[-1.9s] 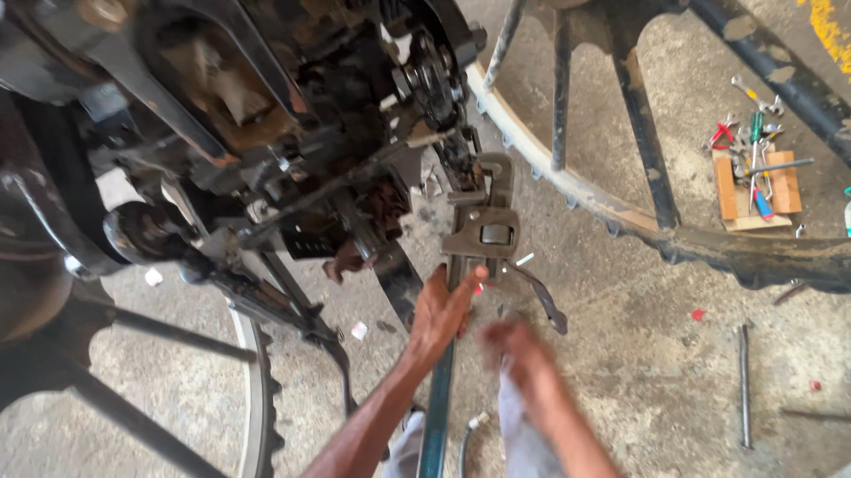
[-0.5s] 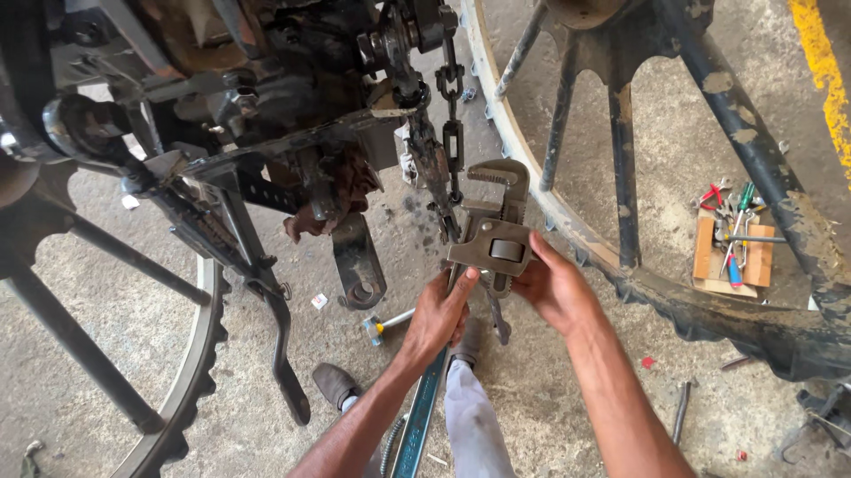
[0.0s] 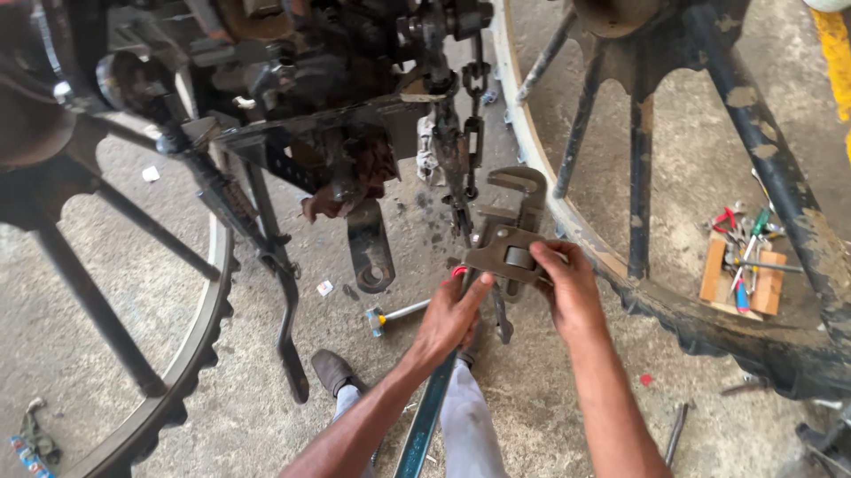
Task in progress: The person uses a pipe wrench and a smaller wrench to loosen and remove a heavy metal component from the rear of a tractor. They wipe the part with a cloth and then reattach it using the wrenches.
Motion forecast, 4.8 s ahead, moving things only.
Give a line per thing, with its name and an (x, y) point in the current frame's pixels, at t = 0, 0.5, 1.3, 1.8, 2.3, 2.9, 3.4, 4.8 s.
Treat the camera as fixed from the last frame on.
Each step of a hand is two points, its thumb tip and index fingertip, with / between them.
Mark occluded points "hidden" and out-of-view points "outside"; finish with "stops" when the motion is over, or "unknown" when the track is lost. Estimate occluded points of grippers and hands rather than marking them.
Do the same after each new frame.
large pipe wrench with blue handle: (468, 312) (494, 274) (544, 255) (559, 240) (556, 230) (561, 217) (563, 223) (538, 234)
left hand: (488, 274)/(477, 297) (500, 218)/(499, 243) (520, 216)/(518, 227) (537, 197)/(542, 213) (536, 194)/(546, 219) (537, 179)/(552, 206) (539, 183)/(553, 211) (517, 202)/(538, 224)
right hand: (540, 246)/(529, 239) (535, 172)/(526, 178) (505, 159)/(497, 156) (501, 140)/(491, 152) (522, 146)/(502, 137) (513, 163)/(499, 147) (521, 146)/(504, 143) (513, 159)/(504, 153)

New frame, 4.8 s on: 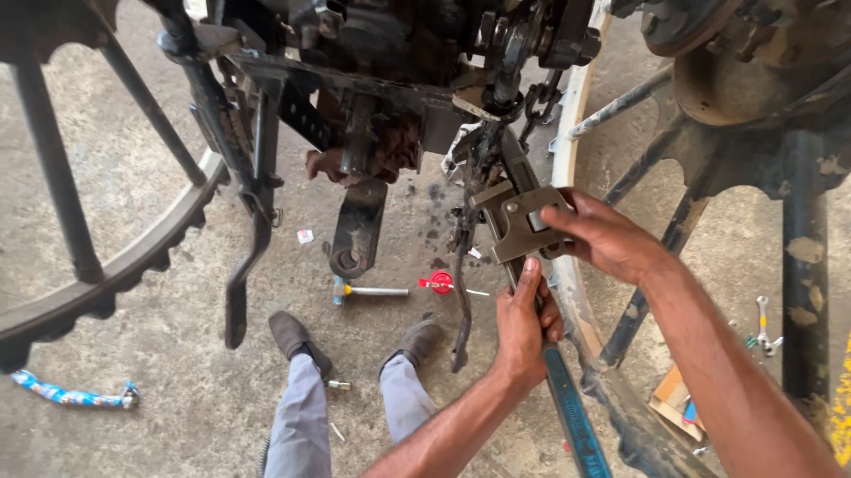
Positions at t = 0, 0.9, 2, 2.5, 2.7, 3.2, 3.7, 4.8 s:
large pipe wrench with blue handle: (535, 303) (512, 307) (467, 324) (388, 310) (372, 316) (508, 354) (602, 296) (581, 323)
left hand: (528, 260)/(539, 292) (499, 254)/(513, 291) (473, 259)/(476, 293) (433, 253)/(419, 281) (431, 270)/(412, 290) (529, 285)/(516, 315) (578, 234)/(584, 256) (576, 247)/(568, 281)
right hand: (545, 217)/(536, 196) (513, 199)/(531, 186) (532, 302)/(540, 290) (298, 409)/(300, 400) (268, 394)/(271, 390) outside (695, 433)/(715, 408) outside/(661, 470)

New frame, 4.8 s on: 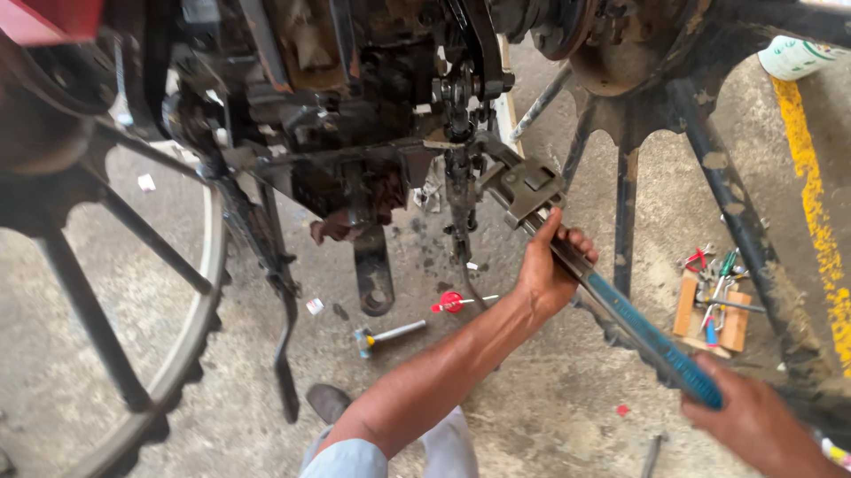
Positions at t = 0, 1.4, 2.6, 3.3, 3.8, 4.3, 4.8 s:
large pipe wrench with blue handle: (580, 268) (566, 283) (331, 251) (387, 342) (535, 451) (563, 414) (524, 394)
brown cloth rag: (356, 212) (356, 212) (356, 212) (356, 212) (356, 212) (372, 214) (501, 355)
left hand: (552, 210)/(557, 238) (536, 222)/(532, 246) (253, 291)/(230, 288) (323, 396)/(311, 384) (413, 364)/(419, 345) (377, 238)/(373, 225) (467, 373)/(471, 365)
right hand: (683, 406)/(690, 359) (685, 427)/(728, 432) (390, 352)/(386, 354) (378, 341)/(373, 342) (527, 413)/(537, 425) (564, 453)/(574, 442) (520, 311)/(501, 312)

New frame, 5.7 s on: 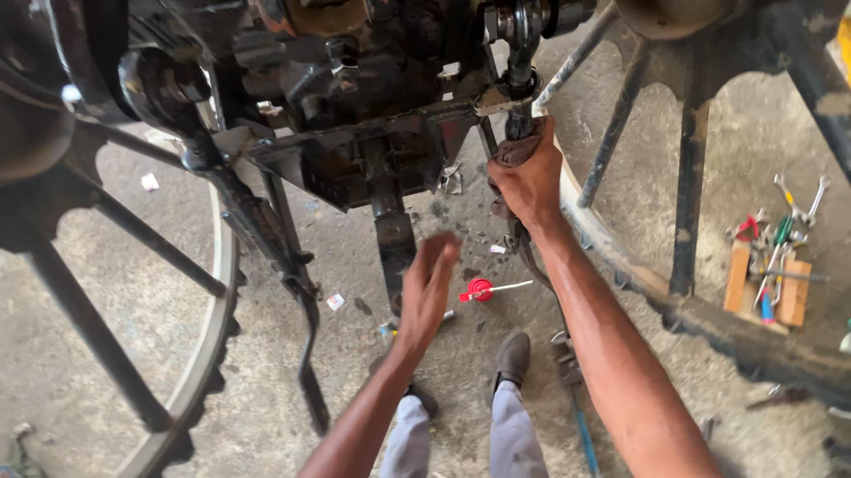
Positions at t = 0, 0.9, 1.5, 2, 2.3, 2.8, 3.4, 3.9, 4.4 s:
brown cloth rag: (516, 162) (527, 162) (508, 152) (501, 147) (495, 138) (487, 138) (485, 169) (446, 203) (442, 382)
black metal hitch lift rod: (519, 146) (512, 120) (506, 157) (502, 160) (501, 150) (498, 150) (497, 141) (503, 162) (503, 162)
left hand: (451, 249)/(450, 236) (488, 172)/(471, 142) (493, 140)/(511, 138) (496, 137)/(508, 137) (478, 130)/(502, 133) (471, 129)/(499, 132) (467, 244)/(459, 229) (404, 331)/(415, 320) (446, 357)/(462, 354)
right hand: (494, 156)/(523, 130) (557, 121)/(580, 97) (477, 145)/(505, 123) (471, 137)/(508, 117) (481, 135)/(494, 106) (476, 143)/(488, 121) (510, 165)/(507, 143) (437, 234)/(441, 222) (493, 456)/(489, 411)

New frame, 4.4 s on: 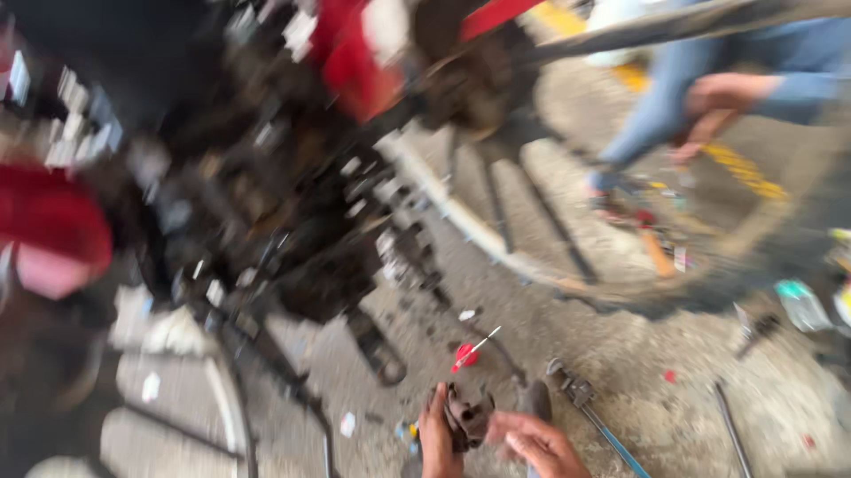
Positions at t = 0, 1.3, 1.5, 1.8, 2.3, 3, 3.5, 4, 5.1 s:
small dark pipe wrench: (755, 332) (755, 332) (755, 332) (755, 332) (755, 332) (744, 294) (759, 257) (711, 249) (519, 351)
brown cloth rag: (467, 417) (842, 406) (814, 361) (805, 278) (781, 236) (701, 263) (737, 254) (770, 256) outside
left hand: (447, 387)/(462, 381) outside (793, 270)/(811, 299) (825, 252)/(837, 282) (764, 218)/(771, 223) (687, 241)/(690, 256) (727, 246)/(727, 246) (766, 219)/(739, 229) outside
right hand: (509, 438)/(496, 409) outside (847, 366)/(836, 346) (839, 260)/(841, 250) (803, 253)/(791, 254) (748, 280)/(761, 287) (777, 251)/(781, 257) (759, 254)/(751, 267) (526, 360)/(514, 373)

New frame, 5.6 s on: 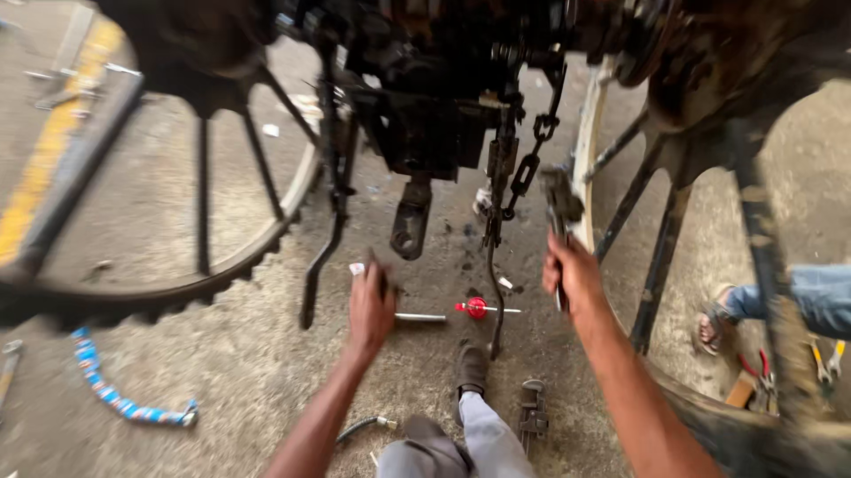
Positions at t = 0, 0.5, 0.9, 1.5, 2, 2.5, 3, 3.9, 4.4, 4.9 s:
small dark pipe wrench: (560, 232) (436, 116) (371, 84) (361, 97) (395, 119) (409, 122) (459, 126) (519, 123) (530, 122) (466, 143)
brown cloth rag: (380, 281) (369, 178) (371, 176) (370, 177) (373, 177) (376, 177) (377, 179) (369, 182) stops
black metal hitch lift rod: (503, 149) (503, 149) (471, 128) (468, 132) (476, 128) (465, 126) (465, 126) (500, 157) (505, 155) (468, 141)
left hand: (388, 284)/(385, 267) (388, 213)/(394, 197) (389, 213)/(396, 199) (389, 213)/(395, 196) (397, 224)/(399, 204) (395, 214)/(399, 197) (395, 217)/(398, 201) (392, 216)/(395, 202) stops
right hand: (553, 241)/(550, 246) (497, 185)/(510, 175) (451, 170)/(450, 165) (434, 186)/(425, 196) (386, 138)/(378, 137) (455, 199)/(445, 207) (526, 194)/(521, 209) (568, 148)/(581, 144) (557, 135)/(570, 131) (539, 198)/(552, 214)

